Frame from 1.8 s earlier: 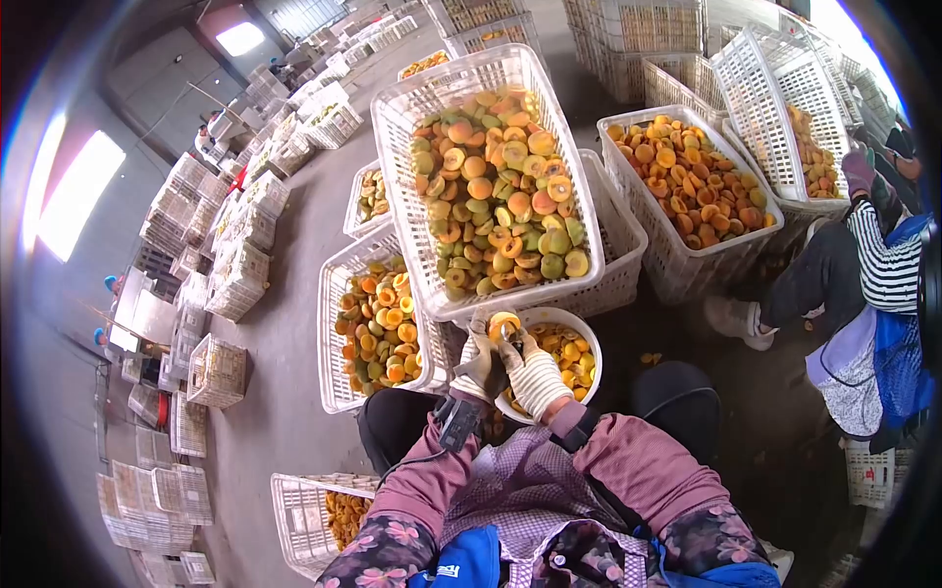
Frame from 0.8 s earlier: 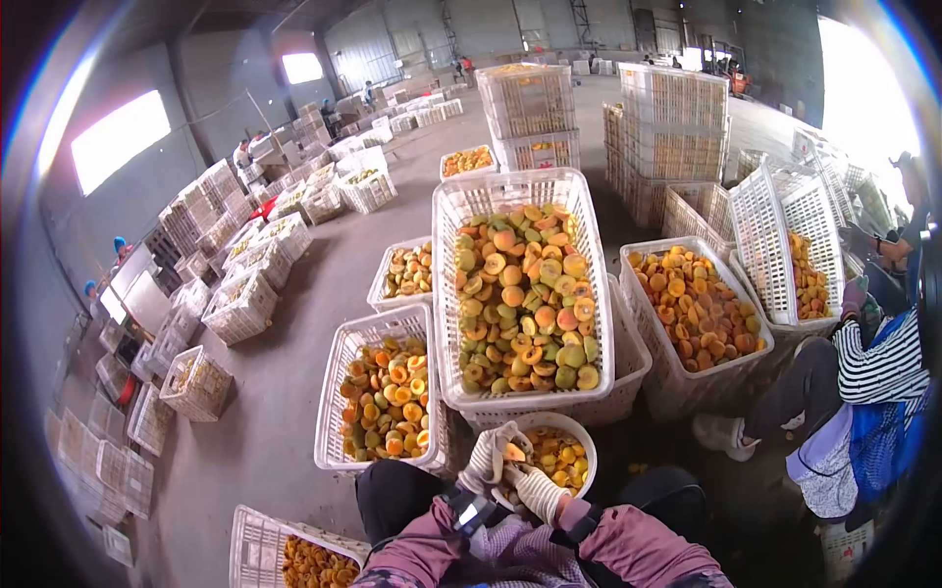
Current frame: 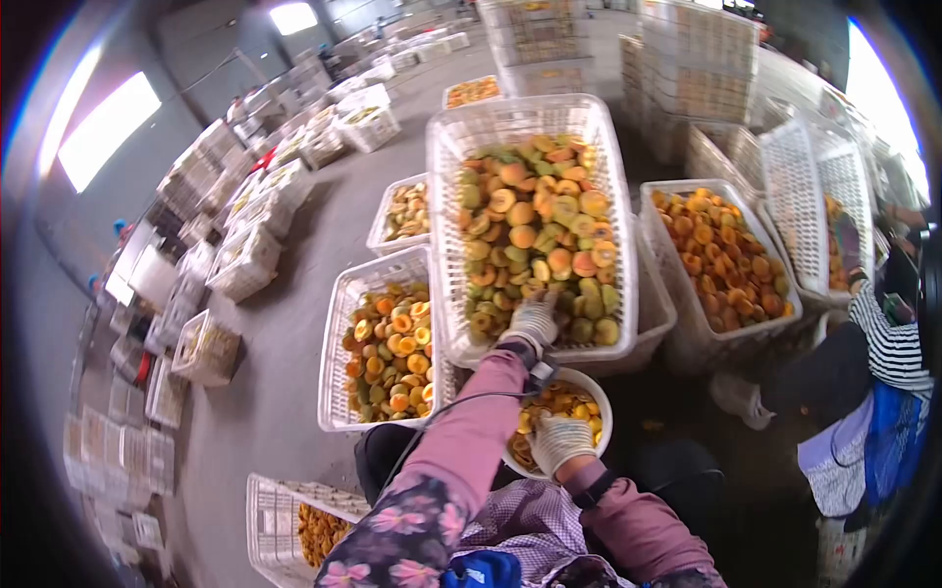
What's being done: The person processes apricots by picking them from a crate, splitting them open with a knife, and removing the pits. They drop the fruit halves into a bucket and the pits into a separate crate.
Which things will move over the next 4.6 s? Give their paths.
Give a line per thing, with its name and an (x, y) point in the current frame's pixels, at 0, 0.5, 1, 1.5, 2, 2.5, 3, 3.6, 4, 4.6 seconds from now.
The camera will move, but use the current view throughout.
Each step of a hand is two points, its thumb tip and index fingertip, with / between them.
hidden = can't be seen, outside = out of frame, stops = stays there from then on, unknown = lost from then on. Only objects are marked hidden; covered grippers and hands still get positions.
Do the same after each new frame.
small metal pitting knife: (530, 428) (531, 404) (533, 425) (530, 435) (521, 432) (518, 453) (547, 411) (532, 407) (534, 432) (523, 449)
orange apricot half: hidden (539, 390) (531, 409) (535, 412) (523, 421) (528, 440) hidden hidden hidden hidden
left hand: (556, 312)/(551, 296) (531, 392)/(548, 383) (507, 394)/(528, 395) (519, 396)/(533, 394) (523, 396)/(533, 412) (546, 430)/(541, 436) (518, 334)/(511, 323) (537, 393)/(546, 383) (547, 412)/(538, 382) (512, 384)/(523, 387)
right hand: (534, 431)/(543, 425) (527, 412)/(532, 410) (533, 424)/(549, 414) (533, 430)/(544, 421) (517, 439)/(515, 454) (512, 452)/(512, 476) (543, 412)/(531, 433) (536, 412)/(546, 409) (537, 425)/(551, 420) (535, 424)/(549, 419)

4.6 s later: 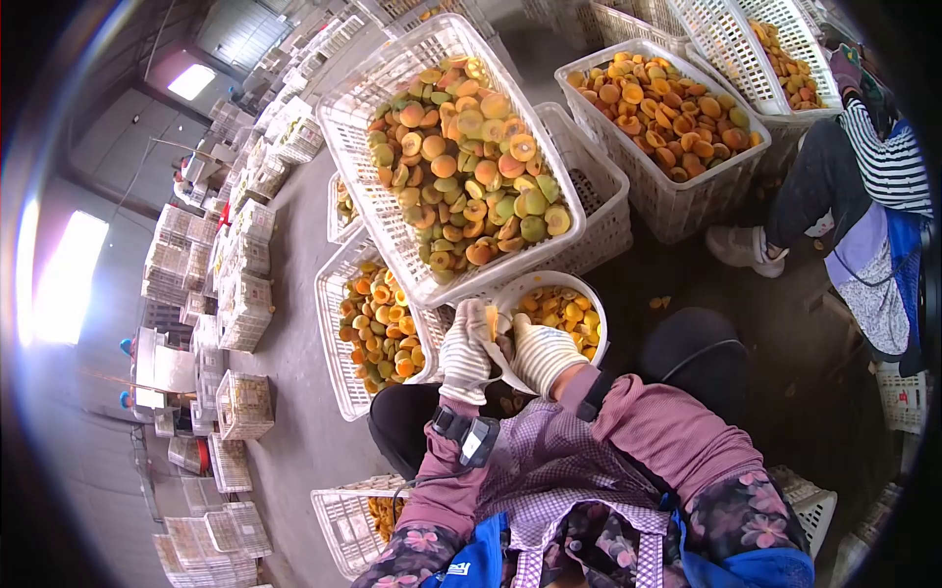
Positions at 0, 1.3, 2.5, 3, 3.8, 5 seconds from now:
small metal pitting knife: (503, 367) (513, 355) (483, 366) (512, 320) (500, 347) (512, 310)
yellow-orange apricot half: (492, 320) (505, 330) (404, 305) hidden hidden hidden
left hand: (465, 306)/(482, 305) (502, 344)/(505, 322) (398, 306)/(406, 294) (476, 236)/(468, 229) (463, 306)/(484, 308) (493, 248)/(483, 233)
right hand: (505, 338)/(522, 329) (516, 361)/(525, 352) (479, 374)/(483, 396) (508, 323)/(503, 333) (498, 345)/(517, 333) (511, 311)/(501, 323)

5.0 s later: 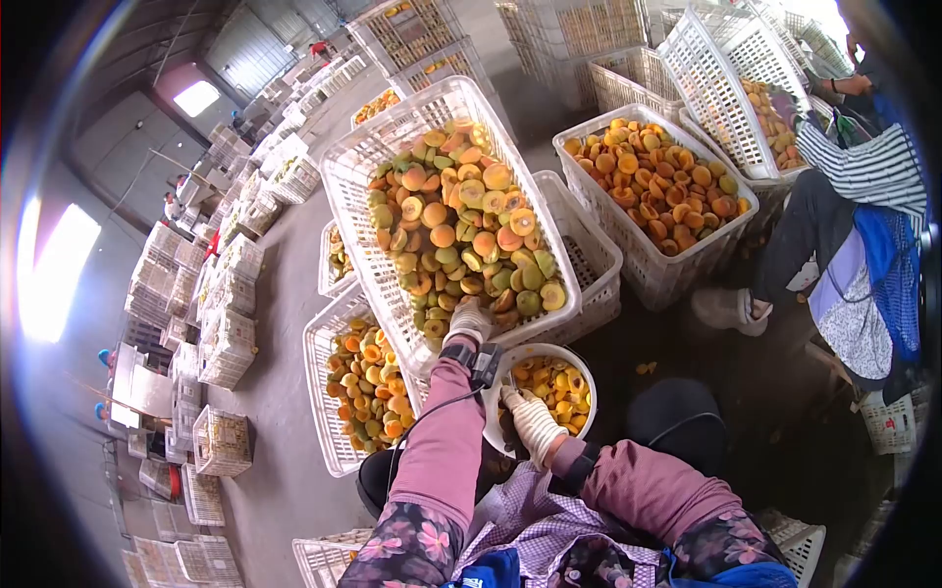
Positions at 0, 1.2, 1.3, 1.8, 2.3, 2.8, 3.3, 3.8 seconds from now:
small metal pitting knife: (509, 385) (494, 411) (493, 415) (495, 425) (477, 444) (513, 392) (497, 389) (498, 409)
yellow apricot half: hidden (492, 395) (493, 399) (490, 408) (444, 401) hidden hidden hidden
orange apricot half: hidden hidden hidden hidden hidden hidden (500, 378) (490, 399)
left hand: (488, 319)/(478, 302) (482, 381)/(495, 381) (474, 385)/(490, 384) (472, 391)/(488, 393) (451, 386)/(462, 388) (503, 305)/(494, 291) (499, 387)/(500, 365) (465, 383)/(488, 384)
right hand: (509, 387)/(498, 397) (494, 420)/(506, 409) (491, 416)/(500, 412) (490, 430)/(496, 427) (478, 458)/(480, 475) (517, 384)/(507, 400) (499, 396)/(510, 382) (499, 412)/(512, 395)

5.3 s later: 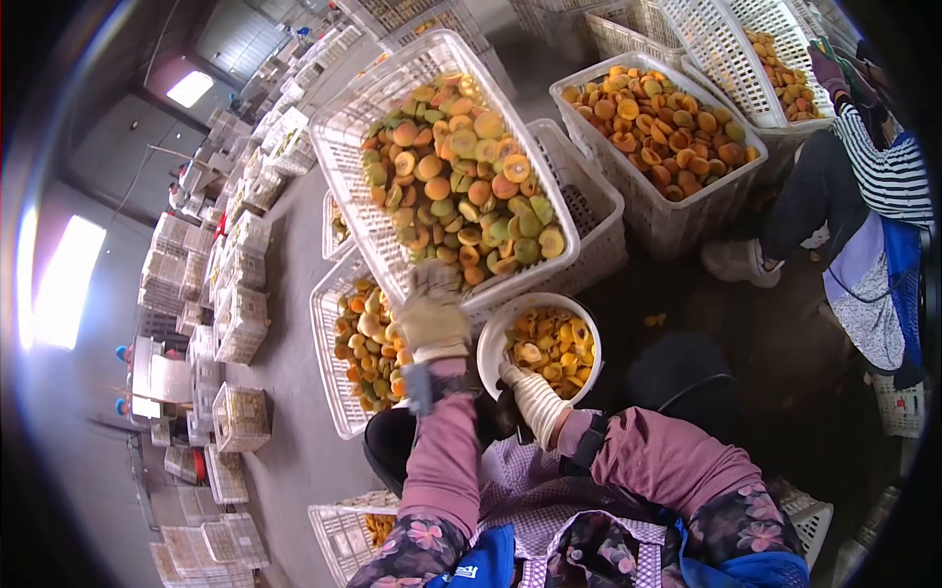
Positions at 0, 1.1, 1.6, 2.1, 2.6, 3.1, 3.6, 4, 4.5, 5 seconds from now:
small metal pitting knife: (506, 360) (496, 358) (502, 374) (496, 384) (492, 368) (492, 402) (500, 339) (502, 339) (501, 340) (498, 357)
yellow-orange apricot half: hidden (492, 341) (496, 346) (489, 361) (489, 358) (486, 390) hidden hidden hidden hidden
orange apricot half: hidden hidden hidden hidden hidden hidden hidden hidden (493, 323) (500, 341)
left hand: (445, 288)/(429, 284) (476, 352)/(485, 330) (497, 342)/(495, 332) (481, 350)/(498, 346) (461, 345)/(492, 342) (476, 377)/(499, 381) (484, 284)/(477, 262) (480, 277)/(482, 259) (460, 298)/(490, 307) (474, 324)/(496, 333)
right hand: (504, 361)/(499, 381) (495, 363)/(507, 343) (499, 365)/(518, 352) (495, 381)/(506, 362) (492, 380)/(491, 382) (475, 414)/(483, 431) (498, 342)/(496, 366) (496, 340)/(494, 356) (503, 341)/(514, 328) (497, 355)/(490, 356)

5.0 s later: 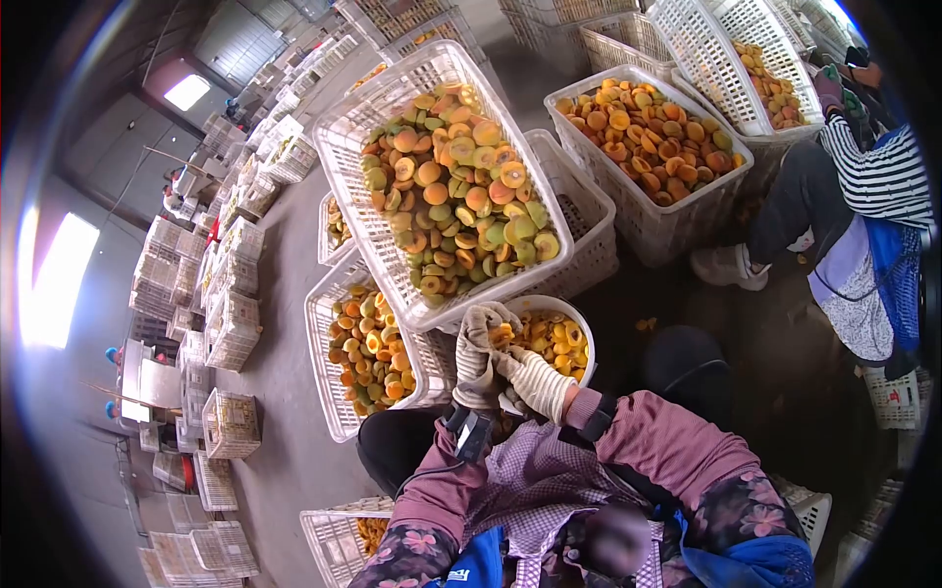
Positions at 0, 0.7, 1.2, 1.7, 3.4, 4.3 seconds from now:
small metal pitting knife: (497, 351) (498, 329) (503, 316) (494, 350) (501, 337) (498, 356)
yellow apricot half: hidden hidden (499, 293) (488, 336) hidden hidden
green-orange apricot half: hidden hidden hidden hidden (457, 283) (499, 341)
left hand: (476, 317)/(497, 327) (471, 251)/(470, 234) (493, 299)/(497, 283) (466, 331)/(483, 324) (455, 285)/(457, 270) (463, 326)/(489, 327)
right hand: (497, 349)/(489, 351) (496, 335)/(495, 358) (508, 318)/(506, 318) (497, 353)/(509, 348) (495, 330)/(493, 340) (492, 355)/(492, 373)

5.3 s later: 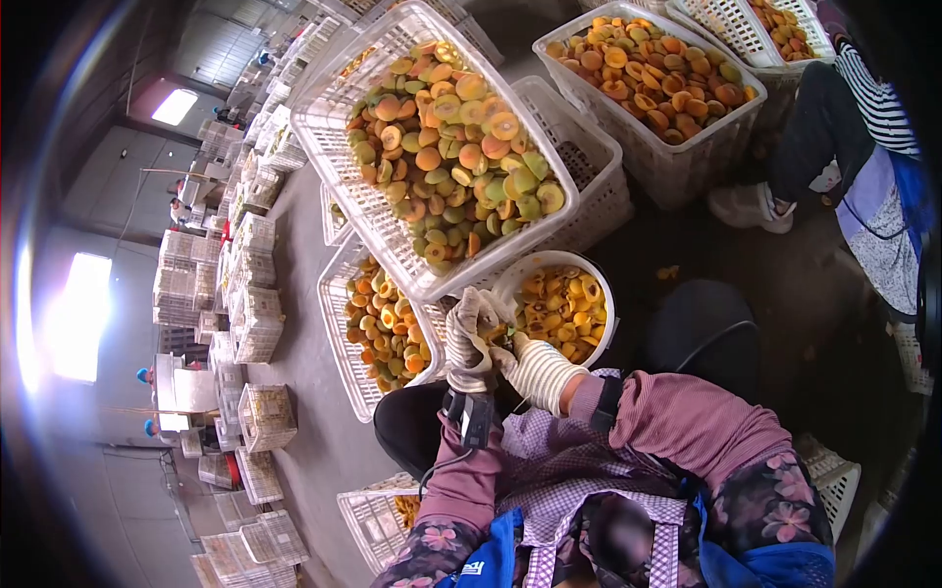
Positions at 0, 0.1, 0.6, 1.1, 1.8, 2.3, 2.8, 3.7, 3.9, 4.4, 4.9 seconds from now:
small metal pitting knife: (497, 348) (500, 354) (501, 357) (519, 333) (503, 334) (504, 338) (503, 347) (505, 353) (502, 357) (487, 356) (500, 312)
green-orange apricot half: (495, 332) (493, 334) (500, 345) (384, 298) hidden hidden hidden hidden hidden hidden hidden
red-orange apricot half: hidden hidden hidden hidden (489, 263) (495, 317) (493, 311) (493, 326) (489, 332) (473, 319) hidden
left hand: (473, 296)/(492, 324) (481, 298)/(492, 333) (491, 296)/(504, 322) (405, 285)/(402, 293) (479, 253)/(483, 241) (467, 307)/(491, 302) (470, 304)/(495, 301) (467, 317)/(488, 311) (467, 317)/(485, 311) (447, 302)/(479, 310) (441, 241)/(433, 227)
right hand: (494, 351)/(507, 342) (494, 358)/(503, 347) (489, 365)/(495, 361) (516, 333)/(515, 353) (511, 306)/(513, 308) (503, 339)/(520, 330) (495, 352)/(503, 346) (501, 349)/(520, 334) (500, 362)/(513, 348) (490, 359)/(501, 382) (500, 317)/(504, 341)

